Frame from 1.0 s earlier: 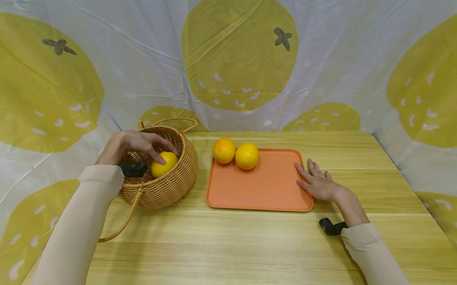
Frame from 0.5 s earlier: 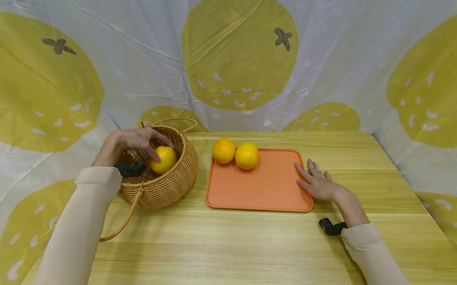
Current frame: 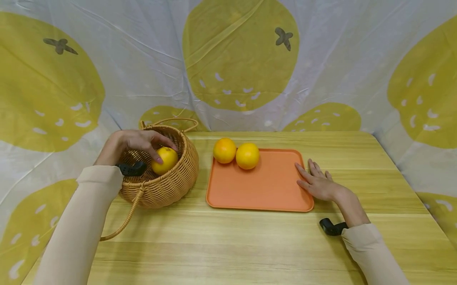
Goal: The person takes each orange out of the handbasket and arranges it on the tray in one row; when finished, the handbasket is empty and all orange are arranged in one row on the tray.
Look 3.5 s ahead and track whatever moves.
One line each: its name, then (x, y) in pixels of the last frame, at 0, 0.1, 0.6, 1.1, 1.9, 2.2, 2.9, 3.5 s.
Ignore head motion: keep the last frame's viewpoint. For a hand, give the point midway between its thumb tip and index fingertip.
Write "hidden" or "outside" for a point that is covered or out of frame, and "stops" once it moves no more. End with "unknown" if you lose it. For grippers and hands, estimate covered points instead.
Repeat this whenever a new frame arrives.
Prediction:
yellow-orange orange: (165, 161) (165, 161) (163, 158) (161, 141) (227, 148) (259, 156) (279, 161) (278, 159)
left hand: (164, 157) (165, 157) (163, 154) (159, 136) (231, 140) (264, 151) (284, 151) (283, 149)

